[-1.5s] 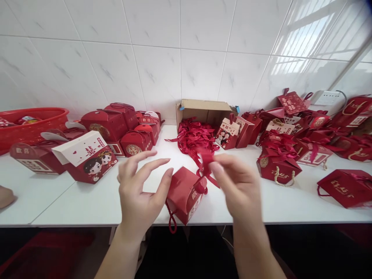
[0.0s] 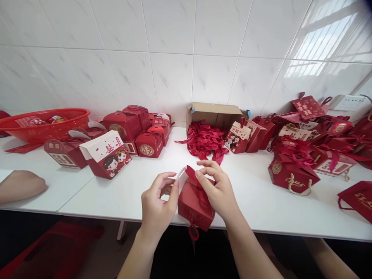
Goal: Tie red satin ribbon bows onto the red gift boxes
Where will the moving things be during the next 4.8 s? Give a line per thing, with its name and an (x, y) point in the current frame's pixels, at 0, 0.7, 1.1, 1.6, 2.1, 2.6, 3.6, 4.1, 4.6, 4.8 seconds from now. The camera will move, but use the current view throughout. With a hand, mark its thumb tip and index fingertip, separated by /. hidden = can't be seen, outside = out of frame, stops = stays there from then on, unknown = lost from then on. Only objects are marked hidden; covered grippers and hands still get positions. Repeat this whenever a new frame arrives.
small red gift box with cord handle: (196, 201) (195, 202) (196, 202) (195, 203) (199, 200) stops
red satin ribbon: (196, 183) (190, 182) (191, 182) (190, 183) (205, 192) (200, 191) (200, 177) stops
left hand: (178, 182)/(176, 177) (177, 183)/(174, 176) (178, 181)/(174, 176) (179, 180)/(181, 171) (162, 172)/(163, 170) (173, 175)/(168, 182) (169, 175)/(175, 170) (168, 172)/(173, 174) (161, 165)/(162, 163) (168, 153)/(170, 150)
right hand: (196, 172)/(193, 181) (192, 178)/(189, 186) (196, 182)/(198, 190) (192, 181)/(193, 190) (233, 177)/(229, 173) (218, 211)/(217, 224) (225, 172)/(217, 181) (229, 175)/(226, 177) (234, 172)/(232, 174) (234, 162)/(228, 162)

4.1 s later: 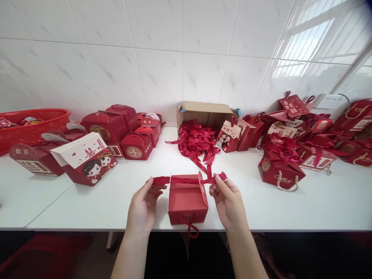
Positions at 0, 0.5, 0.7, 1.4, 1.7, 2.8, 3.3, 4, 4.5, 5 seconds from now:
red satin ribbon: (186, 181) (185, 182) (183, 184) (175, 194) (175, 195) (164, 153) (188, 188) (187, 189) (187, 191) (191, 188)
left hand: (154, 177)/(160, 178) (143, 171)/(146, 168) (150, 158)/(153, 154) (171, 120)/(176, 118) (172, 115)/(178, 110) (168, 140)/(177, 129) (118, 188)/(123, 182) (184, 189)/(174, 186) (174, 187)/(164, 199) (182, 187)/(177, 181)
right hand: (218, 177)/(216, 179) (222, 174)/(221, 175) (222, 164)/(216, 164) (210, 120)/(204, 122) (209, 116)/(201, 120) (199, 151)/(181, 149) (249, 183)/(246, 187) (198, 183)/(210, 194) (209, 187)/(219, 197) (215, 185)/(214, 194)

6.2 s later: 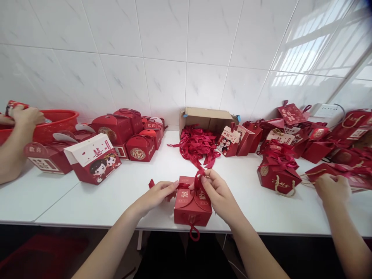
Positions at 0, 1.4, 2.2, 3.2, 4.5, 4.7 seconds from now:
small red gift box with cord handle: (192, 203) (192, 203) (192, 203) (195, 209) stops
left hand: (180, 181)/(173, 196) (195, 184)/(190, 186) (191, 177)/(189, 174) (188, 184)/(192, 188) (195, 183)/(189, 191) (199, 183)/(193, 191)
right hand: (201, 176)/(199, 182) (197, 176)/(204, 180) (195, 179)/(190, 186) (203, 185)/(194, 176) (207, 191)/(192, 202) (206, 185)/(202, 187)

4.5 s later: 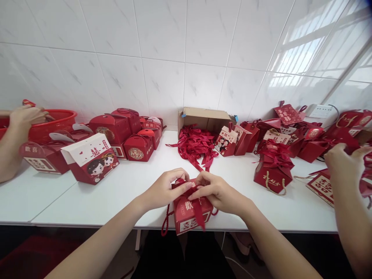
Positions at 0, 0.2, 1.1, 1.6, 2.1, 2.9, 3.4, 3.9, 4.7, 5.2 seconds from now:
red satin ribbon: (194, 191) (197, 183) (198, 192) (197, 190) (200, 191) (198, 193) (199, 195) (201, 192) stops
left hand: (193, 183)/(187, 190) (196, 182)/(190, 191) (198, 190)/(179, 191) (196, 182)/(181, 193) (196, 189)/(177, 193) (197, 191)/(197, 192) (198, 196)/(186, 199) (198, 187)/(193, 195) (197, 191)/(194, 192) (197, 193)/(196, 191)
right hand: (204, 191)/(189, 201) (203, 184)/(199, 186) (207, 181)/(209, 188) (207, 183)/(207, 189) (210, 182)/(218, 190) (206, 184)/(204, 186) (208, 181)/(208, 182) (210, 180)/(210, 181) (213, 179)/(213, 181) (216, 180)/(216, 182)

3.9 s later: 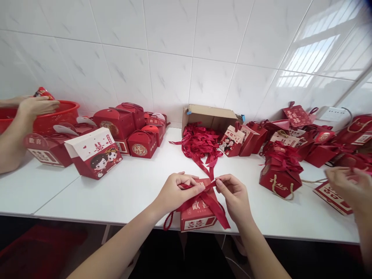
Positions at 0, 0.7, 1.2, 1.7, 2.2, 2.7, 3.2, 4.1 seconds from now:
small red gift box with cord handle: (198, 208) (197, 206) (197, 205) (198, 206) (245, 175) (259, 155) stops
red satin ribbon: (205, 193) (206, 193) (204, 191) (203, 193) (254, 173) (264, 147) stops
left hand: (204, 188)/(198, 196) (202, 192)/(199, 193) (203, 194)/(201, 192) (195, 187)/(188, 189) (172, 195)/(174, 187) (177, 200)/(176, 183) (185, 163)/(182, 155) (183, 155)/(182, 151)
right hand: (217, 181)/(216, 182) (219, 180)/(219, 182) (222, 182)/(222, 184) (224, 228)/(214, 182) (234, 189)/(264, 175) (198, 205)/(202, 185) (185, 162)/(183, 156) (186, 155)/(183, 150)

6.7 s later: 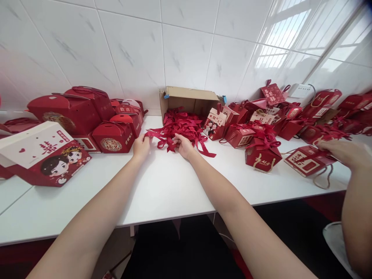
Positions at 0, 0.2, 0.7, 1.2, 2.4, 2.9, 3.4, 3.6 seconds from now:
right hand: (174, 134)/(171, 138) (165, 140)/(167, 145) (169, 138)/(167, 140) (176, 133)/(175, 137) (168, 137)/(164, 142) (159, 143)/(170, 152) (182, 129)/(186, 142) (184, 129)/(188, 142)

